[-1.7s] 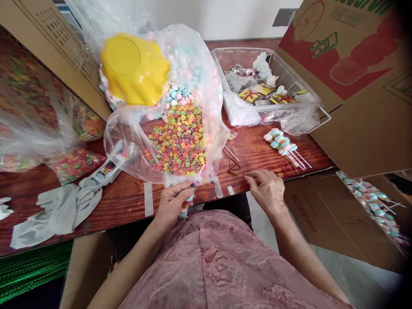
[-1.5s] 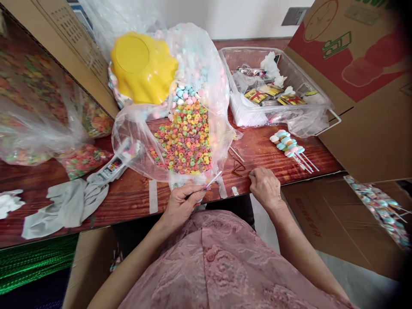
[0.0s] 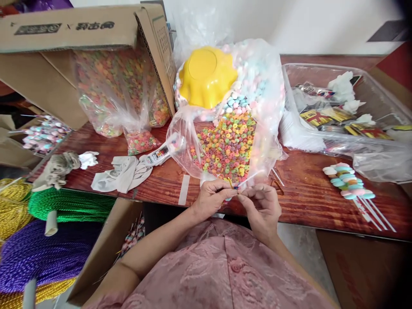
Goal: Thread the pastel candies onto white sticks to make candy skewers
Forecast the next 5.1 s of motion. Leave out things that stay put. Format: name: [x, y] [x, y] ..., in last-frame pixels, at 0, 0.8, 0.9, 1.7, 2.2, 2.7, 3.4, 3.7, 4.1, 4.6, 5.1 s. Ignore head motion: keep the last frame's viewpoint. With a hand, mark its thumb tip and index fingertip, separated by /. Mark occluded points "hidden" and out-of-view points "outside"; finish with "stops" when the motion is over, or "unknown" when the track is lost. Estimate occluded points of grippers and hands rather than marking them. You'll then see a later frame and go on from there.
wrapped pastel candy skewer: [226, 196] [223, 211] [219, 214] [237, 204] [248, 197] [209, 185] hidden hidden hidden hidden hidden
gold twist tie: [232, 185] [247, 206] hidden hidden hidden hidden hidden hidden hidden hidden hidden
left hand: [238, 192]/[234, 199] [249, 219]/[245, 217] [247, 229]/[242, 223] [261, 206]/[256, 210] [254, 173]/[244, 139] [210, 181]/[217, 178] [152, 223]/[143, 235] [217, 206]/[213, 209] [219, 193]/[221, 192] [221, 186]/[223, 189] [222, 192]/[224, 195]
right hand: [241, 196]/[249, 187] [260, 220]/[246, 220] [257, 227]/[241, 228] [253, 170]/[251, 177] [250, 170]/[245, 178] [219, 190]/[222, 194] [241, 195]/[238, 194] [252, 205]/[245, 206] [278, 211]/[270, 212] [350, 201]/[344, 199] [369, 199]/[361, 197]

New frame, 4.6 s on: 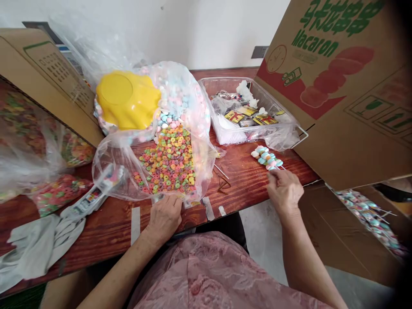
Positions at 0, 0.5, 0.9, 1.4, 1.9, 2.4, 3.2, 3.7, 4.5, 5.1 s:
pastel candy skewer on white stick: [267, 160] [267, 160] [256, 175] [253, 175] [241, 198] [195, 173] [188, 192] [212, 187] [219, 204] [224, 202]
left hand: [176, 204]/[179, 206] [178, 211]/[181, 212] [180, 210]/[180, 213] [177, 209]/[179, 215] [176, 209]/[179, 212] [179, 201]/[181, 205] [189, 210]/[190, 207] [186, 210]/[186, 214] [189, 214]/[189, 217] [189, 213]/[189, 215]
right hand: [269, 175]/[267, 174] [280, 168]/[277, 168] [275, 169]/[274, 174] [265, 169]/[264, 175] [251, 199]/[252, 195] [188, 204]/[191, 202] [194, 210]/[194, 214] [220, 205]/[217, 206] [245, 204]/[236, 203] [251, 208]/[242, 205]

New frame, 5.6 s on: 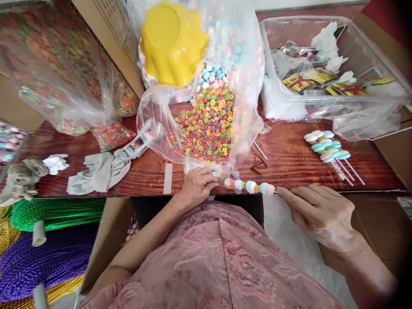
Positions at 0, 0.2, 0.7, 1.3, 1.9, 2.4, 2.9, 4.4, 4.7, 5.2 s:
pastel candy skewer on white stick: [252, 187] [248, 186] [250, 184] [251, 188] [250, 192] [244, 192] [242, 184] [246, 185] [241, 186] [235, 182]
left hand: [218, 183]/[217, 184] [219, 183]/[217, 185] [218, 183]/[217, 185] [219, 186]/[218, 188] [219, 186]/[218, 188] [217, 187]/[218, 191] [228, 197]/[226, 185] [223, 187]/[227, 179] [227, 194]/[221, 185] [234, 200]/[225, 188]
right hand: [291, 196]/[274, 191] [287, 196]/[272, 192] [288, 195]/[274, 191] [285, 195]/[276, 193] [291, 198]/[277, 197] [281, 200]/[268, 199] [276, 193]/[267, 191] [285, 191]/[275, 191] [278, 189]/[268, 190] [273, 180]/[260, 182]

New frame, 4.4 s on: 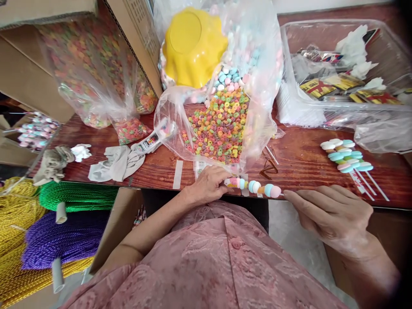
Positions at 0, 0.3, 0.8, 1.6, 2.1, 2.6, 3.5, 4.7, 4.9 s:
pastel candy skewer on white stick: [255, 187] [250, 188] [245, 183] [234, 182] [230, 178] [229, 181] [214, 146] [198, 151] [200, 154]
clear printed candy wrapper: [227, 182] [230, 187] [225, 182] [220, 180] [216, 179] [216, 182] [168, 124] [167, 131] [168, 130]
left hand: [231, 188]/[235, 180] [235, 195]/[229, 186] [241, 201]/[234, 189] unknown
right hand: [296, 197]/[285, 196] [289, 195]/[279, 194] [284, 184]/[271, 184] [263, 175]/[259, 176] [259, 172]/[260, 178] [257, 178]/[252, 178] [235, 159]/[231, 161] [215, 166]/[208, 163] [213, 166]/[210, 169]

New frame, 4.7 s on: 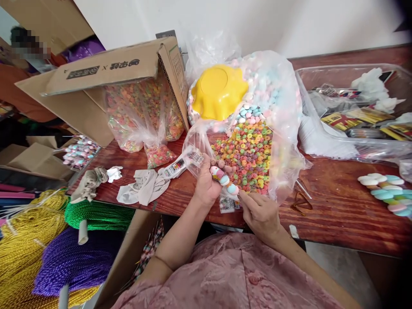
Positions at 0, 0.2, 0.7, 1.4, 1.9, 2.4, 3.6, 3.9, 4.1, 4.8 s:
pastel candy skewer on white stick: [225, 180] [227, 183] [226, 181] [222, 181] [224, 182] [221, 180] [218, 177] [217, 176] [218, 172] [225, 172]
clear printed candy wrapper: [198, 161] [201, 161] [211, 153] [204, 164] [208, 161] [203, 166] [206, 166] [205, 166] [213, 166] [223, 168]
left hand: [207, 151]/[214, 167] [211, 153]/[218, 171] [220, 167]/[228, 174] [204, 149]/[212, 164] [228, 162]/[223, 174] [204, 153]/[210, 166] [221, 161]/[223, 174] [218, 161]/[223, 174] [228, 166]/[229, 179] [243, 186]/[249, 194]
right hand: [244, 198]/[236, 193] [242, 198]/[238, 200] [233, 195]/[235, 206] [241, 197]/[233, 195] [232, 193]/[237, 204] [240, 192]/[232, 189] [247, 195]/[244, 200] [245, 196]/[242, 199] [236, 197]/[233, 203] [237, 199]/[240, 211]

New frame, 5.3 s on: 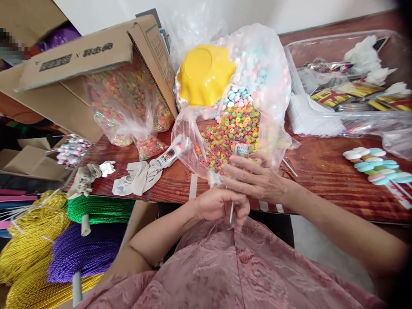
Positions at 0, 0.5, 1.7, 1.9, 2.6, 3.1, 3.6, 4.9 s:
pastel candy skewer on white stick: [239, 167] [259, 195] [259, 185] [258, 182] [269, 165] [230, 160] [256, 166] [263, 185]
clear printed candy wrapper: [241, 154] [263, 196] [263, 182] [262, 179] [272, 161] [232, 156] [259, 163] [267, 184]
gold twist tie: hidden hidden hidden hidden [293, 167] [233, 185] [232, 179] [240, 187]
left hand: [245, 195]/[237, 211] [234, 198]/[234, 204] [245, 196]/[242, 208] [244, 195]/[244, 205] [256, 190]/[257, 187] [228, 182]/[231, 184] [245, 182]/[246, 190] [244, 196]/[234, 206]
right hand: [238, 184]/[227, 186] [238, 193]/[229, 182] [303, 171]/[293, 170] [297, 171]/[286, 171] [266, 190]/[260, 193] [235, 189]/[233, 193] [251, 191]/[236, 183] [239, 197]/[245, 202]

